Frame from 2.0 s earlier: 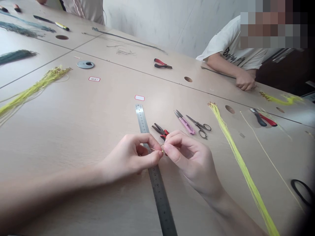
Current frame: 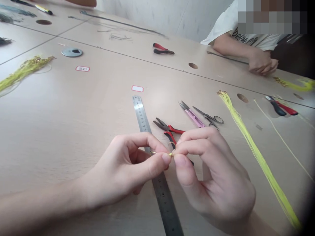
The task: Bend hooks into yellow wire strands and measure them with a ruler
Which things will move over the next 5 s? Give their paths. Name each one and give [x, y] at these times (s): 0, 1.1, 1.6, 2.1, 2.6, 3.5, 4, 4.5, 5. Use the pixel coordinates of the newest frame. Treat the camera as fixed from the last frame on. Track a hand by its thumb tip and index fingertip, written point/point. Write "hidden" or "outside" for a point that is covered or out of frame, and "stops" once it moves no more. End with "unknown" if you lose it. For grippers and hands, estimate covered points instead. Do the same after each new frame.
gold hook with yellow strand: [171, 153] [169, 149] [170, 152] [168, 151] [168, 147] [158, 131] [162, 131] [160, 132] [160, 132]
red and black needle-nose pliers: [171, 132] [171, 132] [171, 132] [171, 132] [171, 132] [182, 134] [181, 136] stops
left hand: [176, 158]/[163, 166] [172, 154]/[160, 162] [174, 158]/[159, 167] [172, 155]/[158, 165] [169, 147]/[159, 161] [162, 131]/[156, 144] [161, 135]/[156, 146] stops
right hand: [178, 154]/[176, 162] [181, 150]/[175, 154] [173, 152]/[173, 164] [173, 151]/[171, 161] [175, 139]/[182, 128] [177, 136]/[182, 132] [176, 135]/[181, 132] [176, 136]/[180, 134] [176, 137]/[179, 136]

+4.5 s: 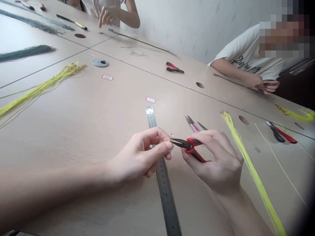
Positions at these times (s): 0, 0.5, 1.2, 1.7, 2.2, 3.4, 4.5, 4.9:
gold hook with yellow strand: [171, 139] [171, 139] [173, 135] [167, 133] [160, 134] [176, 129] [171, 140] [176, 152]
red and black needle-nose pliers: [190, 145] [190, 146] [188, 145] [184, 146] [178, 149] [190, 145] [178, 139] [181, 141]
left hand: [174, 142]/[168, 151] [174, 141]/[167, 150] [172, 181]/[172, 195] [153, 130]/[152, 146] [159, 130]/[157, 138] [160, 128]/[159, 130] [172, 142]/[164, 152] [176, 155]/[169, 161]
right hand: [183, 144]/[187, 143] [183, 145]/[186, 145] [177, 147]/[179, 150] [175, 149]/[176, 148] [172, 151]/[173, 153] [179, 146]/[182, 148] [175, 143]/[178, 137] [183, 154]/[177, 147]

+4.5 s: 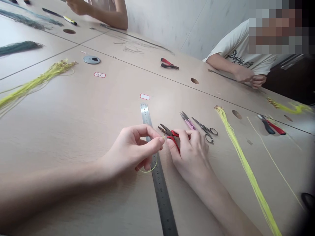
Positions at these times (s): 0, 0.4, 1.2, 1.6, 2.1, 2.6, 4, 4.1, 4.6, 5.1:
gold hook with yellow strand: [164, 136] [169, 148] [168, 149] [170, 151] [171, 151] [171, 152] [172, 151] [172, 151] [173, 151] [162, 134]
left hand: [164, 138]/[157, 148] [169, 150]/[161, 157] [166, 155]/[159, 159] [167, 156]/[160, 161] [169, 157]/[162, 160] [170, 159]/[164, 161] [173, 154]/[169, 161] [173, 153]/[169, 161] [173, 155]/[169, 163] [163, 136]/[159, 145]
right hand: [170, 139]/[173, 133] [175, 149]/[169, 143] [170, 151]/[167, 152] [175, 151]/[171, 156] [179, 151]/[172, 153] [173, 155]/[172, 161] [181, 153]/[176, 157] [180, 154]/[176, 158] [178, 154]/[176, 159] [170, 150]/[168, 157]

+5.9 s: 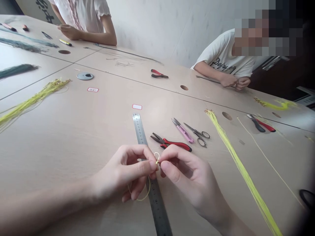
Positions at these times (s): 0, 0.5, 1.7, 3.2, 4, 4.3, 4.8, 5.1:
gold hook with yellow strand: [157, 161] [158, 164] [133, 122] [141, 134] [155, 151] [155, 153] stops
steel ruler: [152, 181] [152, 181] [148, 216] hidden [248, 145] [221, 150] [209, 154] [208, 156]
left hand: [160, 161]/[154, 173] [162, 165]/[155, 173] [136, 122]/[131, 129] [147, 137]/[140, 147] [158, 152]/[151, 164] [156, 153]/[152, 165] [159, 154]/[155, 166] [158, 155]/[155, 167]
right hand: [161, 162]/[159, 169] [162, 166]/[162, 173] [140, 188]/[135, 174] unknown

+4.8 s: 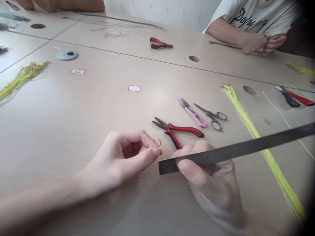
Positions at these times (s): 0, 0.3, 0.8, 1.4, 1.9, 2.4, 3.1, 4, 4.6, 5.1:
steel ruler: [244, 148] [240, 151] [235, 147] [232, 148] [232, 148] [233, 148] [234, 154] [236, 148] stops
left hand: [161, 148]/[157, 164] [160, 150]/[156, 166] [160, 149]/[154, 165] [161, 151]/[155, 171] [158, 151]/[156, 170] [155, 148]/[152, 159] [160, 154]/[151, 165] [158, 148]/[153, 163] [160, 150]/[157, 165] [160, 151]/[157, 166]
right hand: [177, 160]/[186, 170] [179, 155]/[190, 171] [183, 155]/[187, 162] [182, 152]/[187, 160] [183, 152]/[182, 158] [187, 155]/[183, 157] [185, 167]/[179, 154] [184, 152]/[176, 150] [185, 150]/[182, 153] [186, 149]/[183, 156]

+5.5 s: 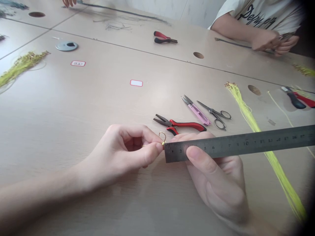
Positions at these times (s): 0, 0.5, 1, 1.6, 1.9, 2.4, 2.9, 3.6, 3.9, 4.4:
gold hook with yellow strand: [164, 141] [164, 142] [164, 142] [164, 142] [164, 141] [164, 142] [164, 141] [164, 142] [158, 132] [155, 125]
steel ruler: [247, 143] [247, 143] [247, 143] [246, 143] [246, 143] [247, 143] [248, 143] [250, 141] [259, 136] [193, 119]
left hand: [164, 146]/[161, 162] [164, 147]/[160, 162] [164, 145]/[160, 161] [164, 147]/[160, 163] [164, 147]/[160, 162] [164, 147]/[159, 164] [165, 146]/[159, 164] [164, 145]/[161, 161] [158, 133]/[157, 148] [157, 124]/[158, 137]
right hand: [192, 146]/[183, 146] [193, 145]/[183, 148] [192, 145]/[183, 146] [193, 146]/[183, 148] [193, 146]/[182, 146] [192, 147]/[182, 147] [194, 145]/[187, 144] [194, 149]/[186, 149] [194, 152]/[188, 157] [168, 159]/[178, 186]

